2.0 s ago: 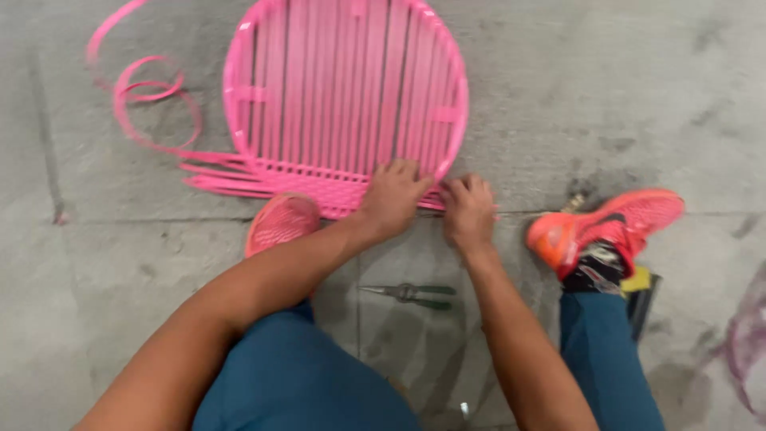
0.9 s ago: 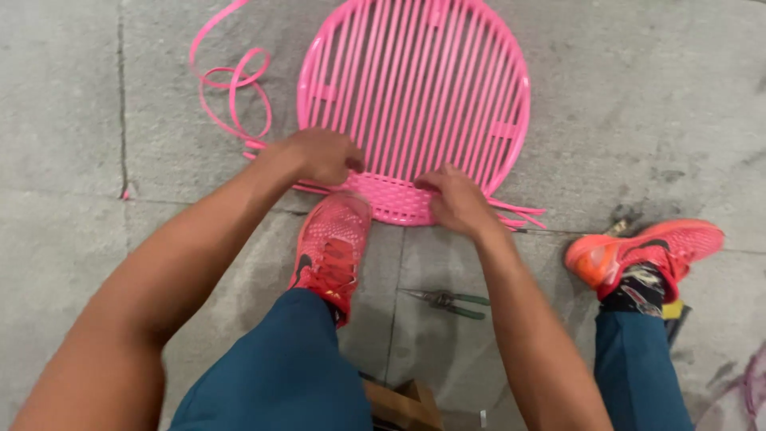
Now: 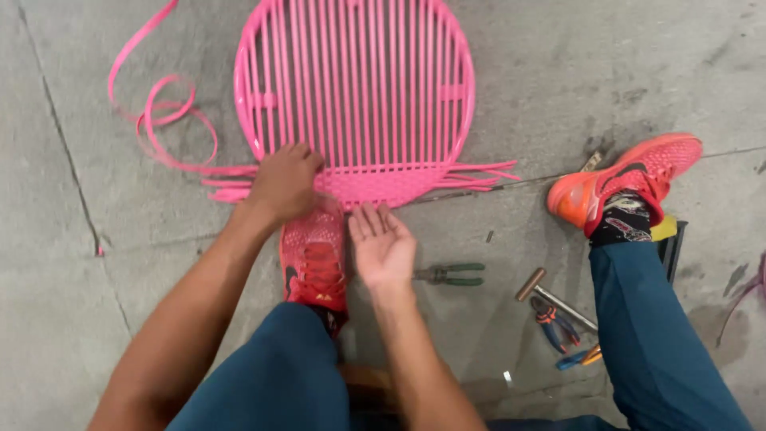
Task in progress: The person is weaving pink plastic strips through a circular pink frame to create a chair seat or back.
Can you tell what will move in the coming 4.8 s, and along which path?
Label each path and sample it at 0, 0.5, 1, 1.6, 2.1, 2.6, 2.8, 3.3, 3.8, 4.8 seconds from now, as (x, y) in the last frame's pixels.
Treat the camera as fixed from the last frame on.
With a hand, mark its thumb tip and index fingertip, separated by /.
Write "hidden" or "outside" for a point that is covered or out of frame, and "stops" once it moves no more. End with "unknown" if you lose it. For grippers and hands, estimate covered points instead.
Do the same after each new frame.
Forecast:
round pink woven chair frame: (354, 91) (361, 81) (361, 85) (354, 85) (346, 79) (343, 80) (350, 85) (351, 79) (331, 73) (316, 112)
long pink plastic strip: (152, 114) (152, 114) (152, 114) (152, 114) (152, 114) (152, 114) (152, 114) (152, 114) (152, 114) (146, 165)
left hand: (323, 189)/(319, 166) (308, 159)/(334, 143) (308, 158)/(340, 143) (300, 152)/(316, 133) (298, 152)/(314, 138) (264, 160)/(281, 149) (239, 192)/(254, 177) (241, 177)/(247, 163) (254, 190)/(271, 182) (260, 224)/(263, 209)
right hand: (390, 213)/(379, 202) (405, 202)/(388, 194) (392, 197)/(386, 189) (388, 195)/(385, 179) (382, 190)/(385, 177) (410, 202)/(407, 186) (386, 196)/(382, 179) (297, 189)/(279, 154) (323, 197)/(304, 145) (279, 234)/(251, 193)

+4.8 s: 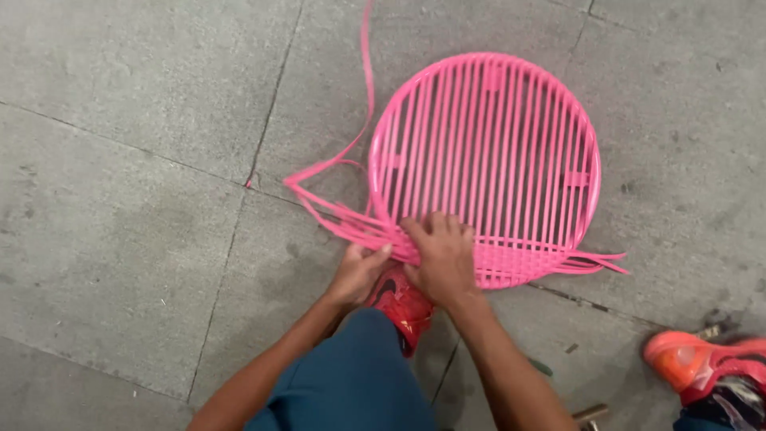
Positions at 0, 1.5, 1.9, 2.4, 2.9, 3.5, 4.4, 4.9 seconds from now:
round pink woven chair frame: (483, 169) (495, 153) (504, 149) (511, 171) (522, 205) (570, 210) (563, 210) (569, 214)
long pink plastic strip: (335, 159) (308, 77) (311, 87) (350, 128) (314, 146) (425, 170) (425, 187) (432, 189)
left hand: (390, 243)/(396, 229) (388, 177)/(351, 124) (364, 179)/(349, 157) (345, 173)/(357, 157) (383, 235)/(365, 252) (499, 309)/(530, 286) (498, 295)/(523, 284) (491, 295)/(517, 283)
right hand: (409, 262)/(407, 218) (402, 259)/(427, 212) (400, 259)/(425, 214) (386, 242)/(408, 203) (523, 316)/(530, 303) (526, 319)/(550, 302) (523, 299)/(525, 286) (521, 294)/(520, 292)

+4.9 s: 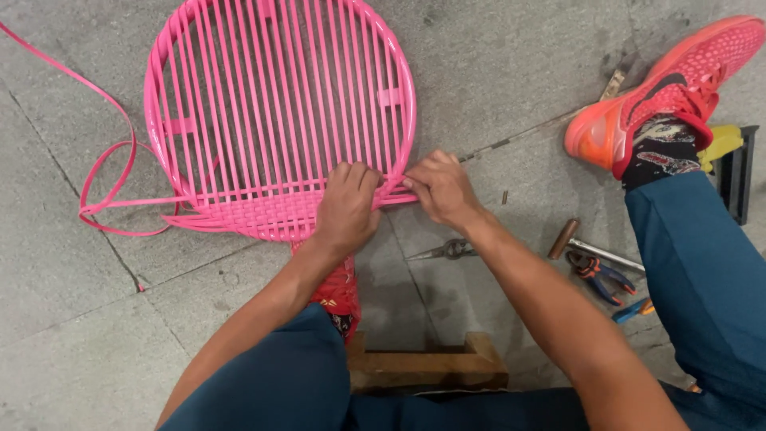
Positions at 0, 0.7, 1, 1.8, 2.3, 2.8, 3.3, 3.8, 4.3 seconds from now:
round pink woven chair frame: (281, 110) (277, 110) (278, 113) (266, 94) (277, 69) (272, 93) stops
long pink plastic strip: (85, 211) (82, 212) (46, 217) outside stops
left hand: (372, 205)/(380, 179) (372, 203)/(382, 178) (368, 229)/(359, 175) (217, 202)/(238, 183) (231, 184)/(231, 186) (262, 254)/(267, 242) (283, 212)/(280, 177) (287, 168)/(290, 160) (275, 267)/(276, 250)
right hand: (406, 182)/(406, 179) (402, 186)/(405, 188) (413, 192)/(415, 176) (383, 180)/(357, 158) (393, 169)/(369, 146) (393, 240)/(390, 232) (341, 181)/(313, 163) (334, 154)/(311, 153) (370, 249)/(347, 218)

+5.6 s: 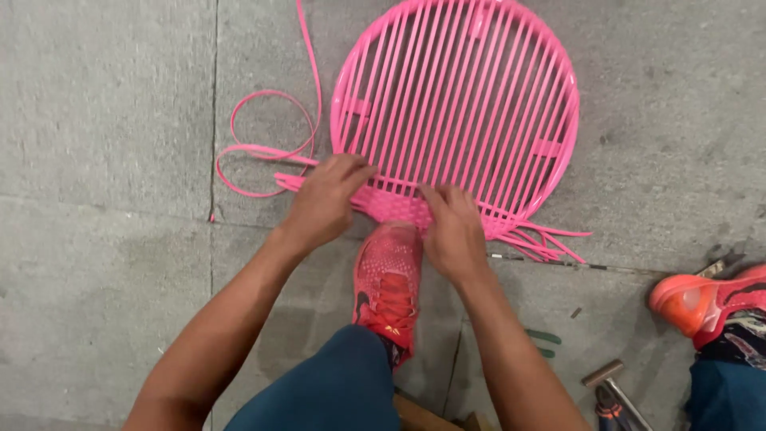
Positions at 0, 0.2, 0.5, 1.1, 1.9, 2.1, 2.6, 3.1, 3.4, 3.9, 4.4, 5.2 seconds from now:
long pink plastic strip: (227, 148) (227, 148) (227, 148) (196, 152) (140, 196) (73, 196) (256, 194) (98, 212) (280, 100) (232, 116) (267, 84) (163, 155)
green-handled pliers: (536, 340) (536, 340) (536, 340) (487, 308) (317, 244) (415, 273) (480, 314) stops
left hand: (345, 191)/(368, 163) (368, 191)/(393, 166) (360, 179)/(385, 163) (310, 176)/(315, 153) (248, 218)/(249, 209) (213, 210)/(222, 183) (293, 213)/(276, 173) (101, 146)/(41, 129) (336, 203)/(329, 185) (353, 179)/(337, 170) (354, 181)/(341, 177) (305, 155)/(298, 159)
right hand: (439, 220)/(424, 190) (422, 205)/(418, 169) (444, 224)/(438, 190) (489, 326)/(493, 298) (315, 236)/(314, 244) (415, 283)/(428, 269) (341, 307)/(334, 251) (458, 232)/(463, 228) (411, 185)/(406, 197) (389, 181)/(388, 188) (361, 158)/(354, 156) (357, 139)/(350, 136)

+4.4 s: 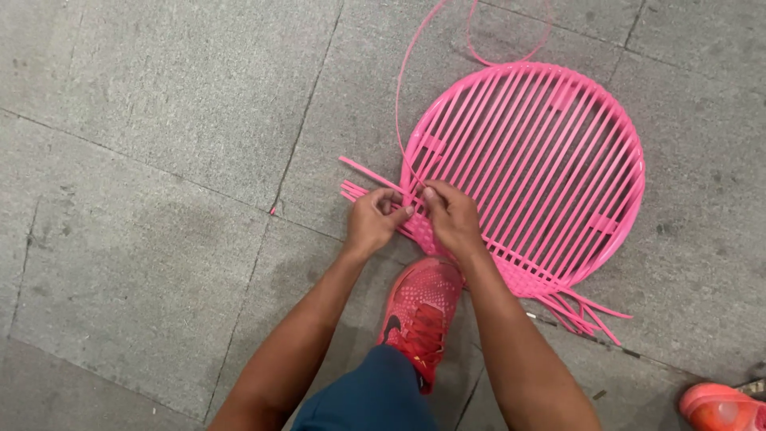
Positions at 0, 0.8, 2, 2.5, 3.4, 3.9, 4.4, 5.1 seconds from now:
long pink plastic strip: (399, 108) (301, 144) (314, 133) (318, 126) (328, 102) (348, 104) (360, 109) (420, 165)
left hand: (412, 211)/(399, 204) (383, 176)/(374, 177) (376, 159)/(378, 159) (381, 160)/(385, 158) (379, 154)/(378, 154) (400, 162)/(402, 158) (404, 161)/(403, 156) (408, 164)/(403, 157)
right hand: (427, 191)/(420, 188) (427, 174)/(421, 170) (426, 164)/(422, 158) (425, 157)/(429, 162) (463, 182)/(493, 176) (485, 199)/(524, 188) (515, 218)/(557, 208) (549, 232)/(593, 223)

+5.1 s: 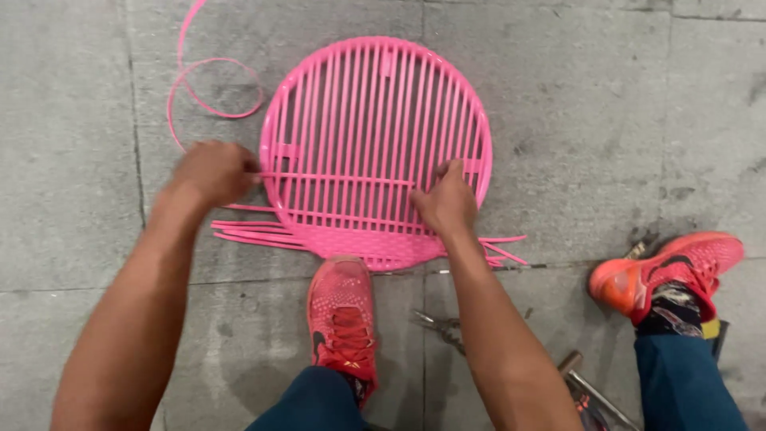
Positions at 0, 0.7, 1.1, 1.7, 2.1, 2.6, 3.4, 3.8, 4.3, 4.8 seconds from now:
long pink plastic strip: (269, 175) (271, 177) (262, 171) (262, 174) (274, 180) (221, 187) (124, 201) (138, 209) (152, 201) (170, 186)
right hand: (414, 192)/(446, 170) (445, 198)/(479, 177) (472, 194)/(500, 178) (495, 173)/(496, 173) (491, 200)/(496, 200) (571, 217)/(567, 206) (289, 214)/(267, 198) (294, 213)/(269, 205) (335, 197)/(312, 186) (354, 199)/(329, 194)

